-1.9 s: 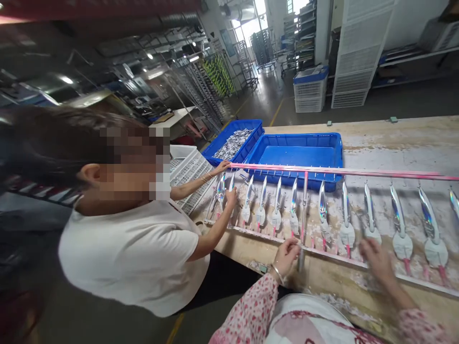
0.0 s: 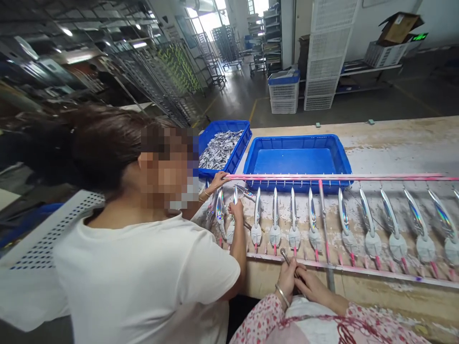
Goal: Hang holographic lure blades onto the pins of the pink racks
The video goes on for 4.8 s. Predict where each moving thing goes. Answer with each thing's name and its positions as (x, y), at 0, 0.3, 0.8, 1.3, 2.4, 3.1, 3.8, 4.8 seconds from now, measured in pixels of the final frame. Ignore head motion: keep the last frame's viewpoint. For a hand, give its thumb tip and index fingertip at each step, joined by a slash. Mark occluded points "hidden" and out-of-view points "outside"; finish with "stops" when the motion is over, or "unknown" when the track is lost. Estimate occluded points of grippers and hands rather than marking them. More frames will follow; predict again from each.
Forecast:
pink rack with hanging lures: (324, 220) (324, 220) (324, 220) (324, 220) (322, 211) (323, 208) (321, 208) (317, 205)
small metal wrench: (285, 256) (278, 252) (270, 241) (256, 251) hidden hidden (220, 220) hidden
left hand: (294, 257)/(297, 264) (285, 250)/(289, 260) (273, 243)/(285, 247) (247, 259)/(251, 260) (214, 197)/(211, 202) (214, 189)/(216, 190) (211, 190)/(214, 191) (208, 230)/(212, 231)
right hand: (295, 279)/(295, 283) (288, 274)/(288, 276) (284, 262)/(280, 261) (288, 259)/(285, 264) (258, 187)/(259, 184) (252, 181)/(256, 178) (251, 182)/(255, 178) (248, 181)/(253, 175)

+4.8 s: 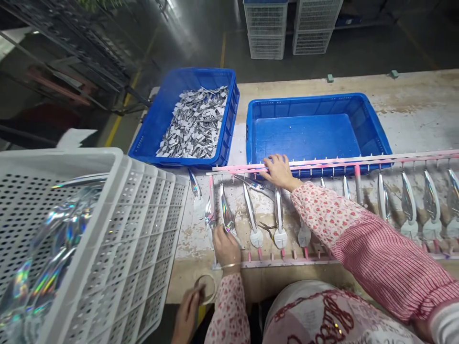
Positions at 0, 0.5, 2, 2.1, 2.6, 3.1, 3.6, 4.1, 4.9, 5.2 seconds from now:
pink rack with hanging lures: (360, 199) (357, 201) (360, 200) (359, 197) (359, 201) (359, 205) (365, 214) (362, 217) (354, 226) (349, 228)
small metal wrench: hidden hidden hidden hidden hidden hidden hidden hidden (223, 229) (212, 233)
left hand: (218, 244)/(222, 242) (255, 209)/(252, 205) (263, 204)/(265, 205) (257, 204)/(260, 205) (250, 203)/(253, 204) (241, 223)/(235, 215) (218, 236)/(216, 230) (216, 239)/(211, 237) (218, 242)/(218, 243) (211, 247)/(216, 244)
right hand: (259, 171)/(262, 161) (241, 177)/(246, 167) (267, 172)/(259, 160) (262, 172)/(258, 160) (259, 175)/(259, 160) (264, 179)/(263, 162) (263, 231)/(258, 230) (256, 256)/(254, 259) (222, 275)/(219, 275) (209, 251)/(210, 249)

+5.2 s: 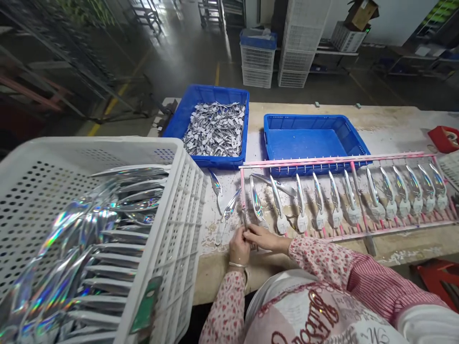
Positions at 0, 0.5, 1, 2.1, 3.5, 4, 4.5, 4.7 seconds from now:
pink rack with hanging lures: (359, 195) (354, 192) (351, 191) (350, 187) (354, 192) (353, 188) stops
small metal wrench: (245, 220) (250, 176) (242, 166) (242, 165) (257, 254) (263, 210) (265, 225) (266, 231)
left hand: (246, 231)/(248, 231) (245, 207)/(248, 212) (244, 208)/(248, 213) (244, 207)/(247, 213) (241, 205)/(248, 210) (243, 204)/(249, 208) stops
right hand: (246, 234)/(244, 234) (257, 177)/(256, 178) (250, 172)/(249, 172) (245, 166)/(247, 168) (270, 250)/(267, 249) (269, 232)/(266, 229) (272, 250)/(271, 251) (270, 239)/(274, 243)

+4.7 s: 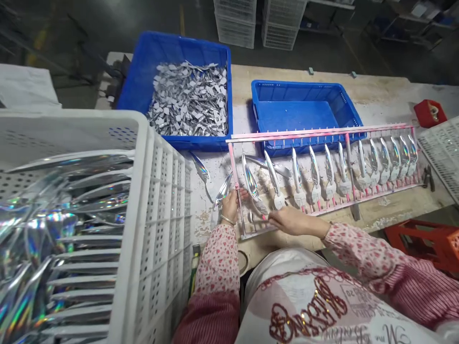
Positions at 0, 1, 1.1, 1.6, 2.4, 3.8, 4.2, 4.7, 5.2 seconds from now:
pink rack with hanging lures: (351, 167) (350, 170) (351, 171) (350, 169) (349, 170) (332, 155) (336, 162) (338, 171) (338, 173)
small metal wrench: (264, 218) (260, 243) (259, 246) (264, 199) (261, 206) (217, 139) (237, 175) (241, 187) (238, 188)

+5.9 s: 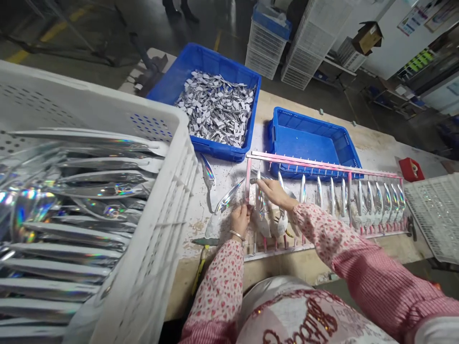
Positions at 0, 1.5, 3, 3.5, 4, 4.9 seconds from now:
pink rack with hanging lures: (350, 203) (343, 186) hidden hidden (360, 208) (359, 205)
small metal wrench: (259, 178) (278, 271) stops
hammer with green and yellow handle: (199, 268) (199, 268) (204, 271) (262, 225) (279, 253) (280, 258)
right hand: (255, 189)/(262, 200) (252, 160)/(248, 160) (193, 265)/(198, 257) (248, 214)/(242, 195) (283, 255)/(271, 240) (284, 261)/(268, 242)

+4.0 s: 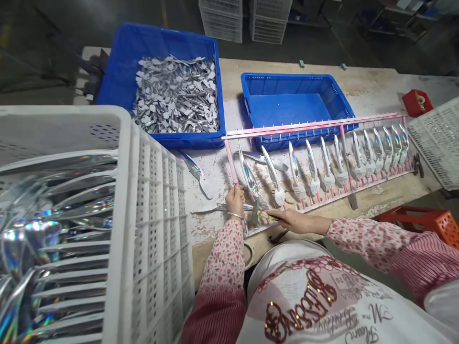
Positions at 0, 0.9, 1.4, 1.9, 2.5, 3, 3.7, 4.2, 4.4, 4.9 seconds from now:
pink rack with hanging lures: (346, 159) (345, 156) (347, 153) (342, 150) (326, 139) (324, 136) (327, 137) (323, 135) stops
hammer with green and yellow handle: (276, 220) (278, 223) (278, 234) (267, 219) stops
right hand: (279, 221)/(266, 211) (281, 225)/(264, 213) (272, 241)/(260, 240) (242, 168)/(236, 160) (227, 133)/(225, 134) (229, 134)/(226, 135) stops

